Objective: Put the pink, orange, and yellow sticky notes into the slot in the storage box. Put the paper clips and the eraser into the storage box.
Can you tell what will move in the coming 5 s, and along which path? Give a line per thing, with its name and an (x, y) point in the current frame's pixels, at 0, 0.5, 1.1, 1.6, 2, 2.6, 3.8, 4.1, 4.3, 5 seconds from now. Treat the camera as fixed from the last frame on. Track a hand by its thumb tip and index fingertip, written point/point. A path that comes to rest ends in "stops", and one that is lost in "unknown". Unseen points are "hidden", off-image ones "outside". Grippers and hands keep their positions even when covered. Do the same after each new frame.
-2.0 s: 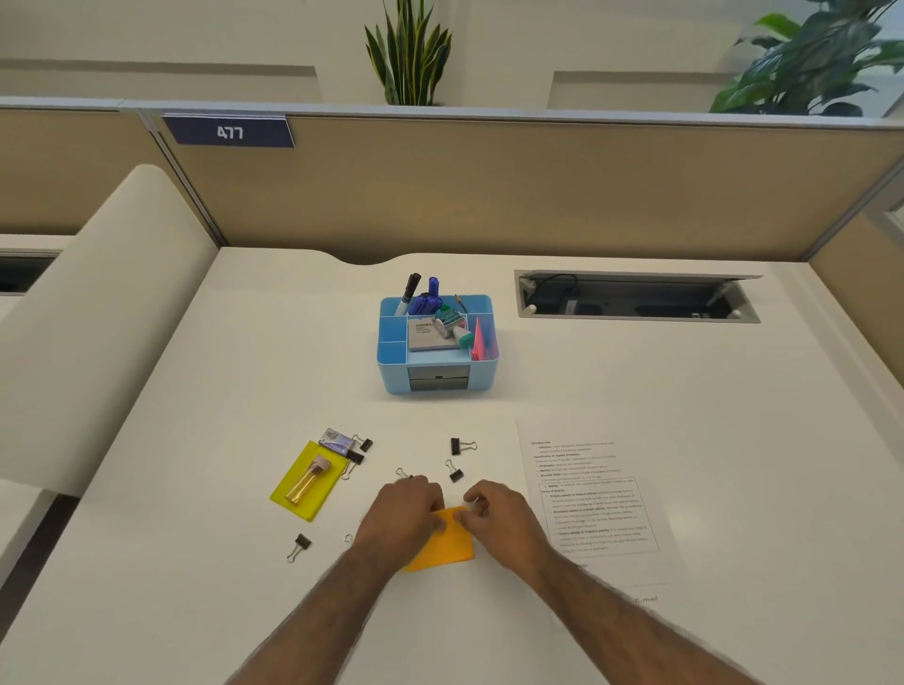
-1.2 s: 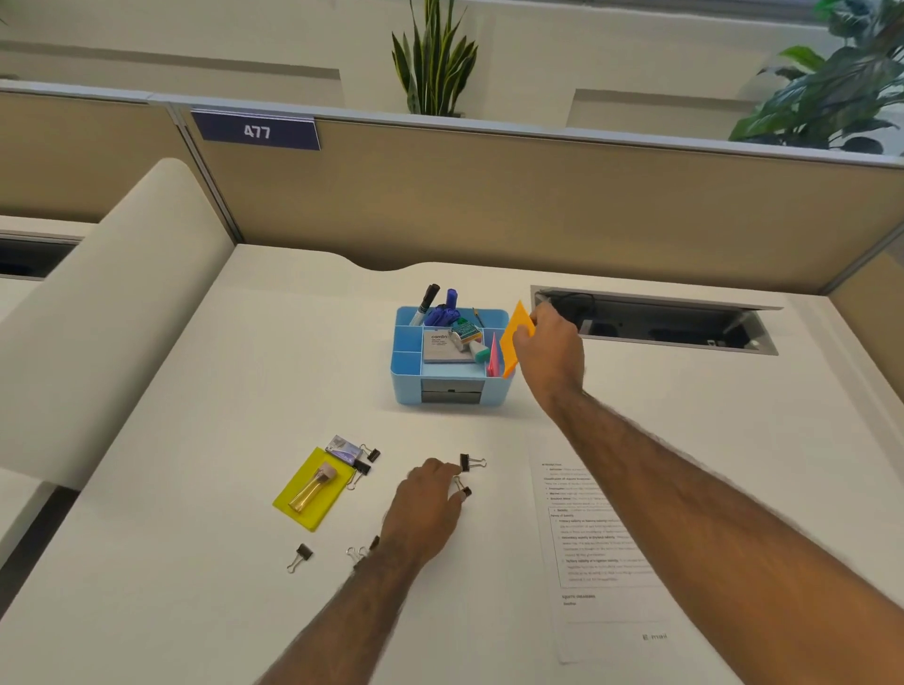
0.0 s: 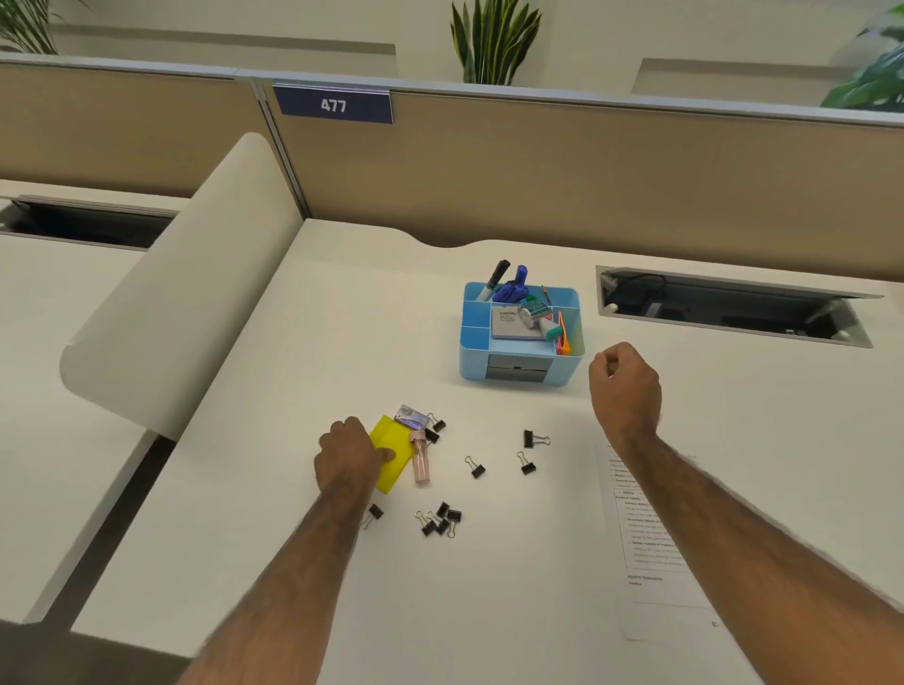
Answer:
yellow sticky note pad: (391, 452) (402, 420) (596, 312) (569, 334) stops
pink-capped tube of paper clips: (420, 456) (420, 456) (420, 456) (420, 456) (429, 455) (454, 402) (479, 319) stops
eraser in blue and white sleeve: (411, 417) (411, 417) (411, 417) (411, 417) (411, 417) hidden (416, 420) (410, 411) (446, 404) (485, 316)
left hand: (388, 450)/(357, 439) (381, 412)/(381, 408) (534, 366)/(531, 352) (499, 428)/(500, 418) (425, 445)/(390, 452) (459, 401)/(454, 397) (395, 423)/(411, 402) (402, 419)/(406, 404) (446, 415)/(444, 398) (454, 374)/(450, 338)
right hand: (603, 356)/(604, 364) (548, 368)/(551, 372) (613, 307)/(624, 312) (579, 309)/(591, 315) (558, 355)/(557, 362) (450, 399)/(457, 388) (496, 321)/(494, 323) (491, 372)/(492, 371) (451, 398)/(468, 394) (479, 315)/(490, 313)

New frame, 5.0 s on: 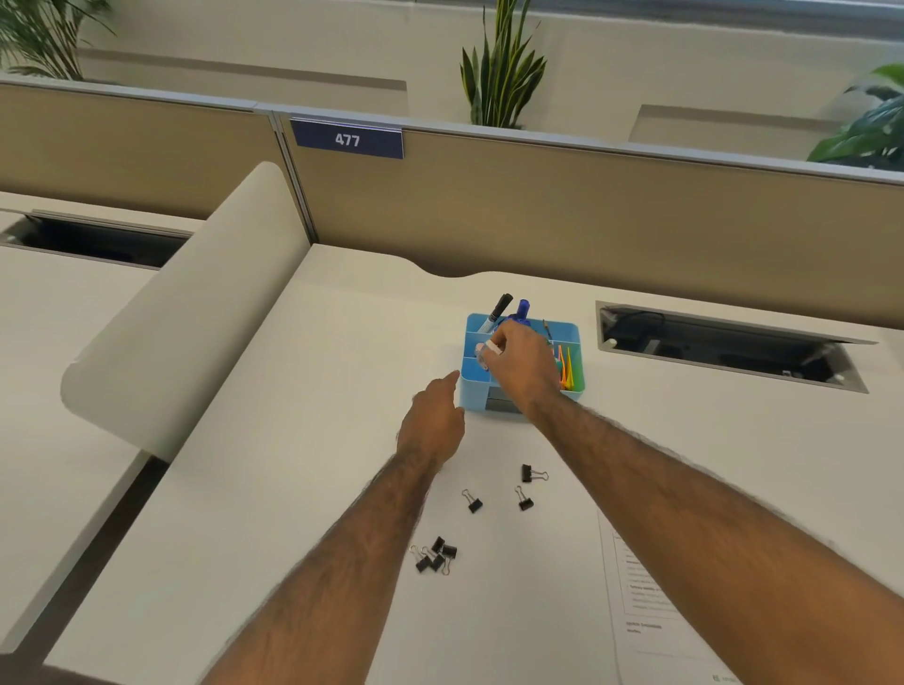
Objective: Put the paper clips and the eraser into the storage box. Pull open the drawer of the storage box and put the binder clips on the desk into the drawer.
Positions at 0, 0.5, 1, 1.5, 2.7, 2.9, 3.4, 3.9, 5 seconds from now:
eraser in blue and white sleeve: (487, 349) (474, 364) hidden hidden hidden hidden hidden hidden hidden
clear plastic drawer: (500, 401) (500, 401) (500, 401) (516, 399) (518, 417) stops
black binder clip: (524, 503) (524, 503) (524, 503) (524, 503) (524, 503) (524, 503) (523, 512) (527, 526) (527, 424)
black binder clip: (473, 503) (473, 503) (473, 503) (473, 503) (473, 503) (473, 503) (481, 511) (515, 408) (514, 421)
left hand: (454, 406)/(452, 368) (455, 411)/(457, 370) (458, 415)/(467, 369) (449, 420)/(467, 370) (456, 433)/(462, 392) (475, 485)/(467, 465) (477, 512)/(476, 510) (523, 407)/(517, 402) (426, 536)/(430, 526)
right hand: (482, 348)/(493, 346) (469, 366)/(477, 361) (536, 421)/(534, 420) (511, 415)/(508, 402) (533, 463)/(529, 459) (570, 488)/(562, 474) (529, 512)/(529, 506) (542, 535)/(535, 526) (548, 473)/(545, 466)

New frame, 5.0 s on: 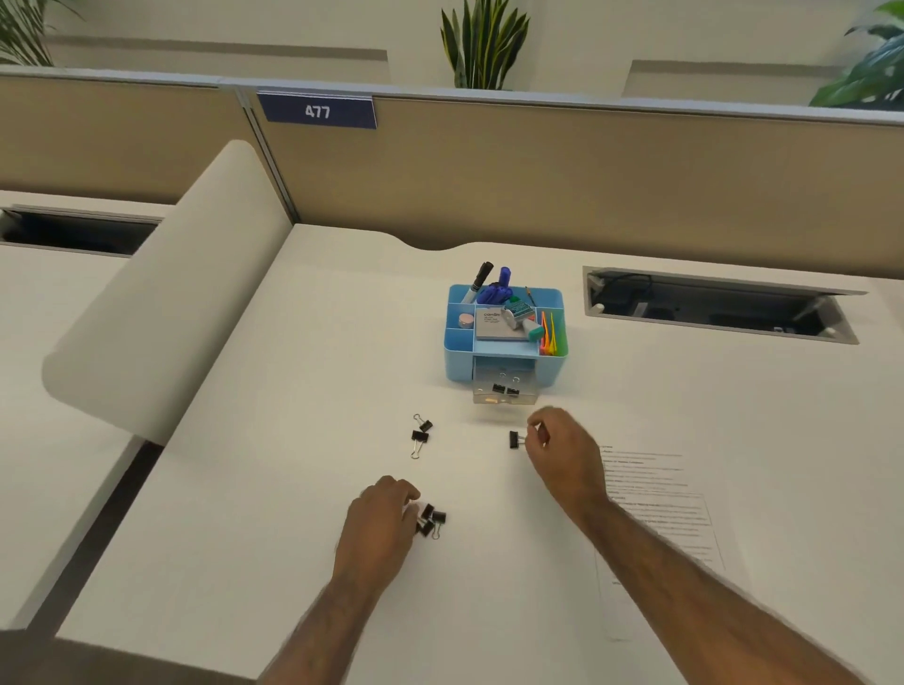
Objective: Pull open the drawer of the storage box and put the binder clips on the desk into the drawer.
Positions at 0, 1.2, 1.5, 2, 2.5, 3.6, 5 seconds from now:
black binder clip: (517, 441) (508, 370) (509, 372) (509, 372) (509, 372) hidden hidden
black binder clip: (420, 438) (420, 438) (420, 438) (421, 437) (448, 398) hidden hidden
black binder clip: (438, 518) (438, 518) (438, 518) (455, 502) (469, 502) (525, 365) hidden
black binder clip: (428, 511) (428, 511) (428, 511) (428, 511) (428, 511) (428, 511) (505, 373)
left hand: (413, 503)/(418, 494) (420, 486)/(427, 477) (429, 440)/(410, 431) (419, 434)/(410, 433) (454, 400)/(447, 386) (417, 442)/(419, 434) (443, 432)/(436, 429)
right hand: (532, 437)/(530, 431) (500, 381)/(507, 369) (452, 517)/(457, 497) (475, 505)/(467, 496) (478, 505)/(474, 500) (518, 370)/(522, 358) (503, 377)/(509, 365)

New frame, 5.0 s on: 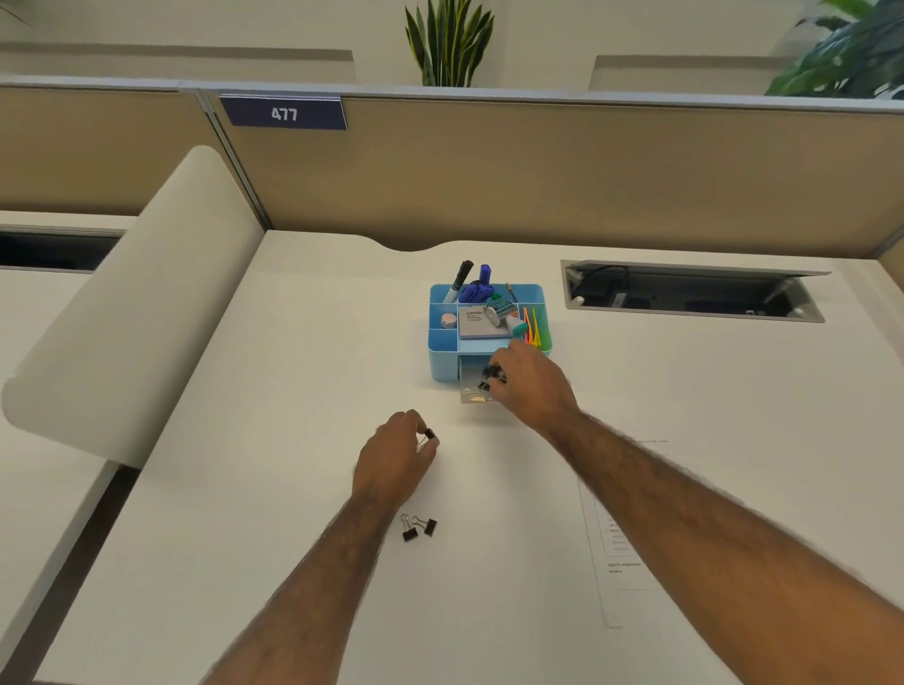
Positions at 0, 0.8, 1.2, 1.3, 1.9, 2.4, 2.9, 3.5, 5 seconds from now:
black binder clip: hidden hidden (356, 525) (364, 529) (449, 412) (481, 385) hidden hidden hidden
black binder clip: (429, 527) (429, 527) (429, 527) (431, 526) (464, 522) (506, 490) (508, 365) hidden hidden
black binder clip: (410, 534) (410, 534) (410, 534) (410, 534) (410, 534) (410, 534) (410, 534) (428, 520) (438, 520)
left hand: (433, 434)/(425, 431) (452, 384)/(451, 382) (365, 539)/(356, 522) (367, 537)/(361, 526) (452, 413)/(447, 407) (478, 392)/(470, 384) (424, 566)/(410, 540) (440, 525)/(425, 526) (409, 511)/(422, 505)
right hand: (489, 375)/(495, 362) (521, 446)/(518, 437) (440, 537)/(436, 508) (434, 538)/(437, 512) (474, 522)/(475, 525) (513, 493)/(515, 486) (508, 374)/(519, 361) (553, 417)/(551, 414) (456, 516)/(452, 514)

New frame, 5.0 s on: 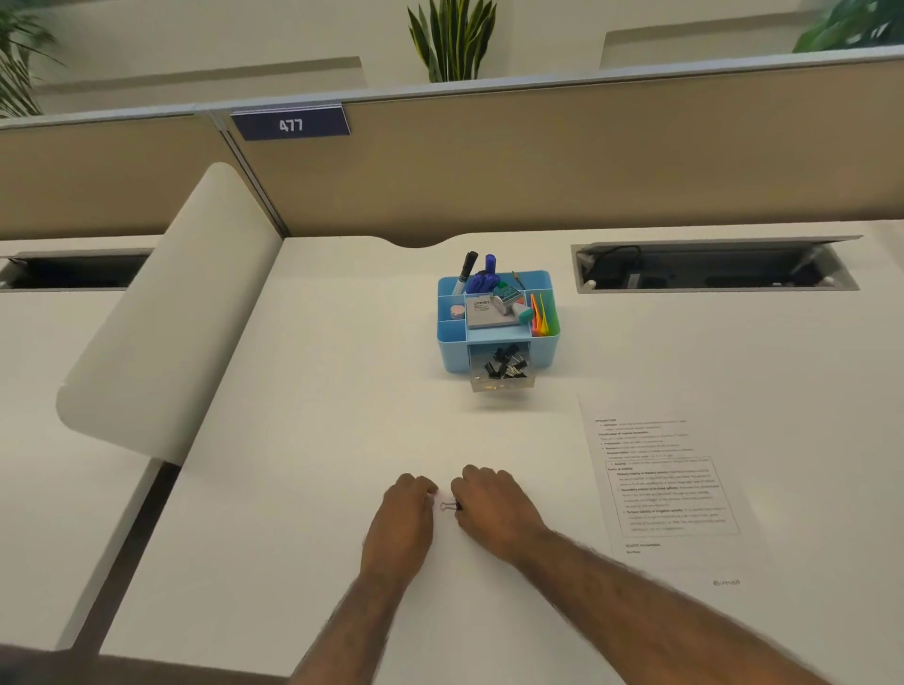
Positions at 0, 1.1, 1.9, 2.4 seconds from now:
left hand: (424, 496)/(437, 490) (484, 380)/(457, 333) (475, 354)/(461, 337) (469, 348)/(459, 335)
right hand: (470, 501)/(467, 499) (521, 396)/(546, 384) (517, 354)/(532, 373) (515, 362)/(517, 354)

